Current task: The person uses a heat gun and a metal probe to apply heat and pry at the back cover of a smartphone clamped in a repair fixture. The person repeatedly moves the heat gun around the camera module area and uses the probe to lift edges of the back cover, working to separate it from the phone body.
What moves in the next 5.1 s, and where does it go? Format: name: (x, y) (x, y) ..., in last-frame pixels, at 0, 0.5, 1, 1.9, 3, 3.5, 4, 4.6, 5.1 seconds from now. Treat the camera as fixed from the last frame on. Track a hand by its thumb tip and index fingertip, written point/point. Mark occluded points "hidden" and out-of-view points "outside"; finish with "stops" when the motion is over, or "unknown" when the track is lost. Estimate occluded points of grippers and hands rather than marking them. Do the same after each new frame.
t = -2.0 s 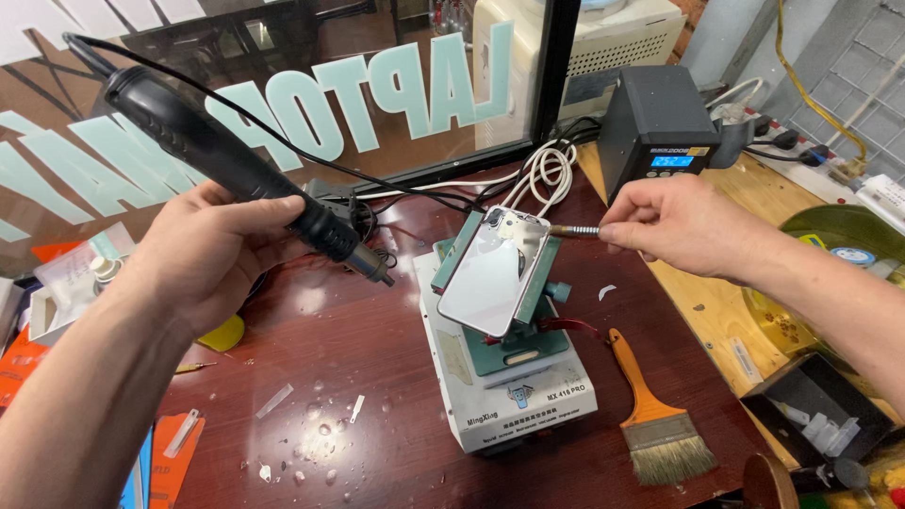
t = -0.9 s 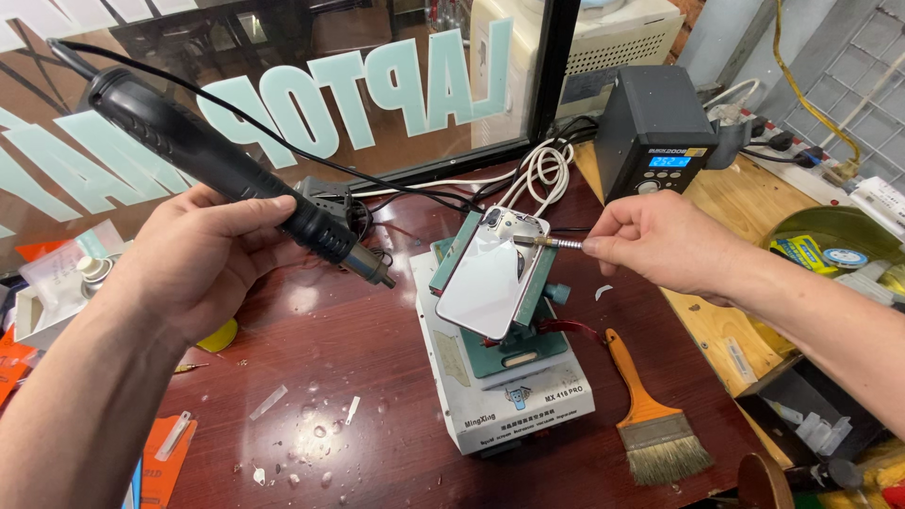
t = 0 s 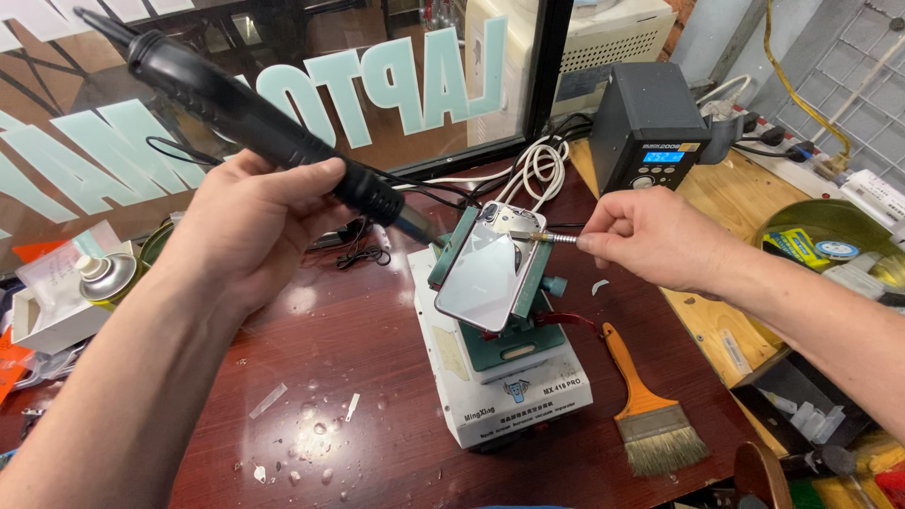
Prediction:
black heat gun: (276, 137) (375, 111) (314, 135) (257, 210) (252, 272) (270, 272) (278, 254) (283, 236) (275, 221)
metal probe: (561, 238) (562, 241) (582, 256) (589, 210) (549, 147) (549, 195) (554, 260) (654, 243) (603, 271)
white smartphone with cracked back: (491, 266) (491, 266) (491, 266) (491, 266) (513, 260) (542, 264) (509, 264) stops
green phone clamp fixture: (505, 310) (505, 310) (505, 310) (505, 310) (524, 295) (546, 299) (512, 300) stops
left hand: (333, 165)/(324, 164) (427, 150)/(417, 132) (365, 183)/(360, 174) (298, 236)/(298, 224) (304, 302)/(291, 294) (316, 307)/(307, 297) (312, 283)/(309, 278) (318, 274)/(316, 266) (307, 254)/(308, 246)
right hand: (579, 241)/(592, 251) (581, 243)/(591, 253) (604, 263)/(618, 270) (606, 232)/(609, 239) (563, 157)/(555, 191) (564, 200)/(578, 219) (569, 279)/(581, 312) (621, 279)/(623, 270) (584, 314)/(598, 305)

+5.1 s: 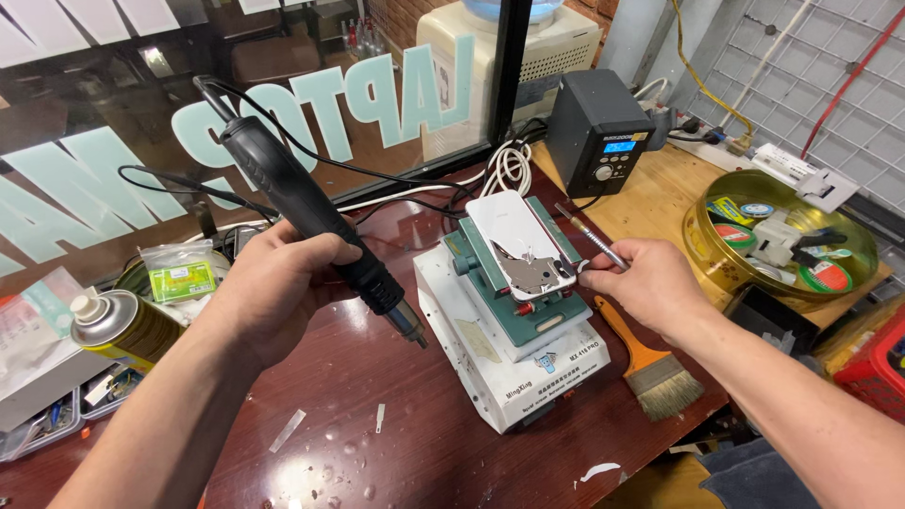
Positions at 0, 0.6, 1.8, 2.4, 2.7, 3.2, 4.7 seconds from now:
black heat gun: (314, 219) (306, 238) (358, 193) (372, 190) (377, 185) (364, 185) (384, 177)
metal probe: (597, 242) (603, 250) (560, 296) (567, 298) (559, 296) stops
left hand: (348, 248)/(346, 241) (346, 274)/(345, 264) (415, 212)/(399, 207) (427, 219)/(413, 212) (425, 215)/(412, 206) (413, 209)/(402, 205) (435, 209)/(425, 200)
right hand: (587, 282)/(596, 274) (594, 286)/(616, 292) (594, 311)/(582, 297) (595, 308)/(581, 298) (587, 309)/(586, 302) (589, 312)/(575, 308) (579, 303)/(569, 308)

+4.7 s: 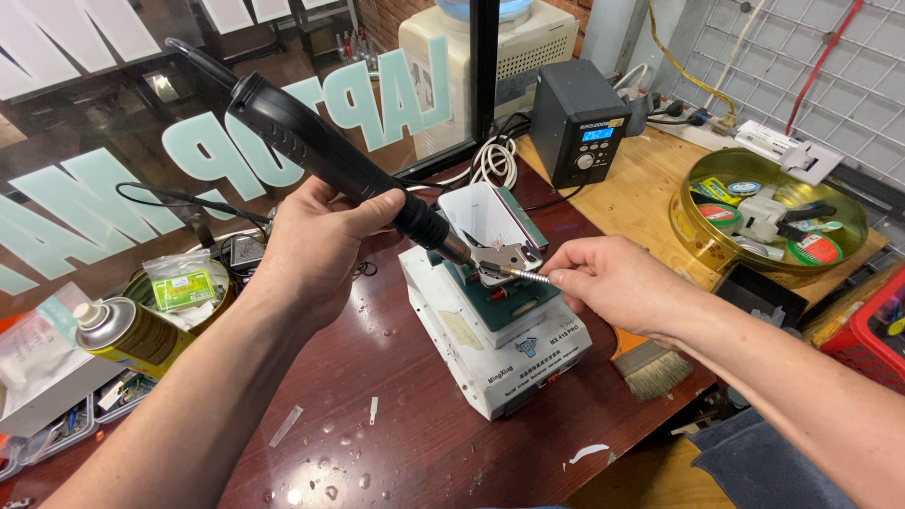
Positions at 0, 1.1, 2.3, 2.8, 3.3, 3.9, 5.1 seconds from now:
black heat gun: (344, 167) (268, 191) (296, 174) (327, 161) (332, 154) (332, 155) (320, 156)
metal probe: (529, 276) (526, 272) (513, 289) stops
left hand: (396, 195)/(387, 187) (321, 211)/(316, 214) (348, 192)/(339, 191) (376, 186)/(368, 180) (383, 182)/(375, 175) (384, 182)/(375, 175) (374, 180)/(365, 173)
right hand: (554, 281)/(546, 287) (546, 290)/(539, 284) (529, 297)/(522, 297) (514, 301)/(511, 300) (511, 301)/(510, 300) (511, 304)/(509, 304) (522, 304)/(518, 302)

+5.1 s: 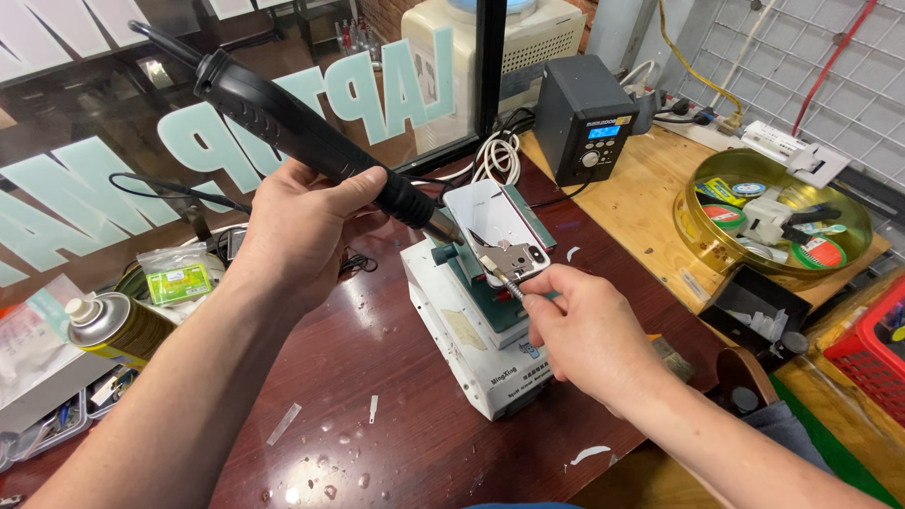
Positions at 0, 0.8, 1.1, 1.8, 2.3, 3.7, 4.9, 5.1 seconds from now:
metal probe: (509, 284) (498, 276) stops
right hand: (525, 300)/(520, 297) (507, 291)/(511, 294) (511, 290)/(515, 289) (507, 283)/(514, 287) (503, 280)/(514, 288) (512, 278)/(513, 279) stops

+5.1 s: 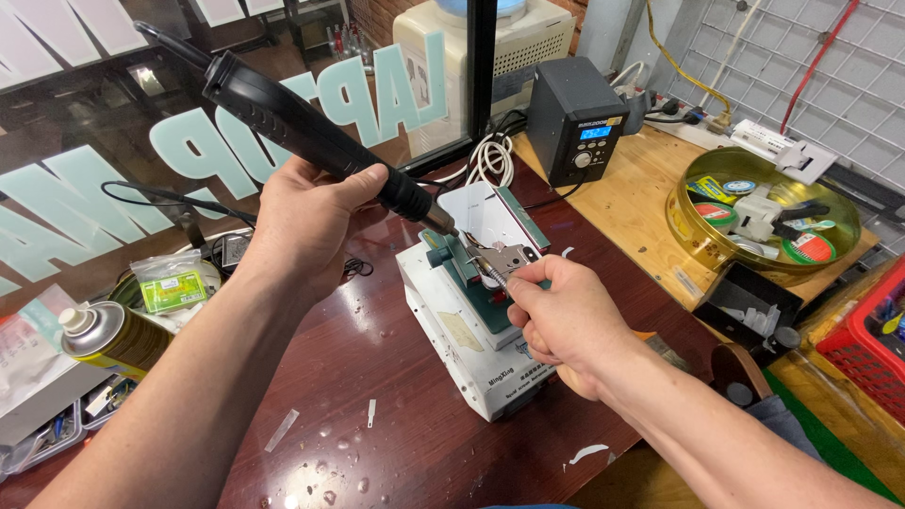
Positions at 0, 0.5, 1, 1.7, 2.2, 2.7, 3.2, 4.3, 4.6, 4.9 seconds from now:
black heat gun: (325, 143) (325, 142) (323, 142) (256, 191) (284, 158) (335, 129) (320, 127) (292, 146) (304, 139) (328, 128)
metal probe: (493, 274) (495, 274) (497, 276) (498, 272) (502, 271) (501, 267) (501, 249) (497, 257) (490, 255) (484, 253)
left hand: (377, 174)/(366, 166) (377, 169)/(365, 159) (377, 170)/(366, 162) (310, 217)/(302, 209) (338, 177)/(329, 175) (380, 156)/(373, 155) (372, 152)/(362, 146) (343, 166)/(336, 162) (356, 169)/(347, 166) (380, 146)/(371, 142)
right hand: (511, 282)/(510, 285) (512, 281)/(512, 284) (515, 283)/(514, 286) (511, 283)/(518, 284) (517, 280)/(523, 282) (515, 279)/(517, 281) (513, 261)/(517, 265) (513, 270)/(513, 271) (503, 270)/(503, 273) (487, 271)/(489, 273)

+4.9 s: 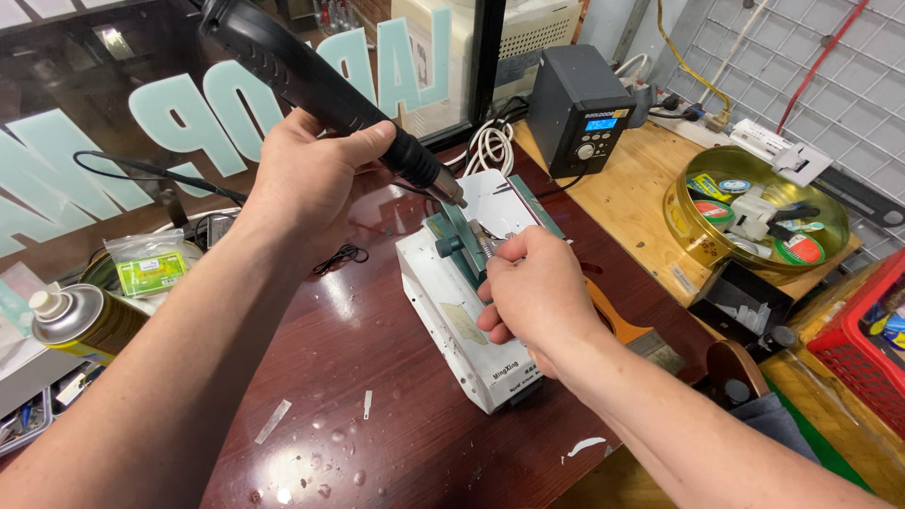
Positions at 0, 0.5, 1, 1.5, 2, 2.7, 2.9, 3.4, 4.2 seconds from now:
black heat gun: (332, 102) (324, 100) (218, 199) (281, 192) (384, 94) (396, 94) (393, 92) (388, 100) (395, 93)
metal probe: (488, 243) (499, 219) (560, 273) (538, 279) (530, 275) stops
left hand: (387, 125)/(378, 120) (376, 130)/(369, 121) (272, 219)/(268, 217) (328, 219)/(322, 217) (436, 121)/(428, 114) (443, 128)/(437, 115) (440, 127)/(432, 117) (433, 135)/(423, 125) (440, 127)/(434, 115)
right hand: (491, 261)/(493, 264) (512, 243)/(511, 241) (569, 291)/(572, 288) (550, 296)/(548, 294) (544, 297)/(539, 299) (551, 295)/(546, 295) (552, 295)/(545, 295) (544, 298)/(540, 297) (541, 296)/(537, 295)

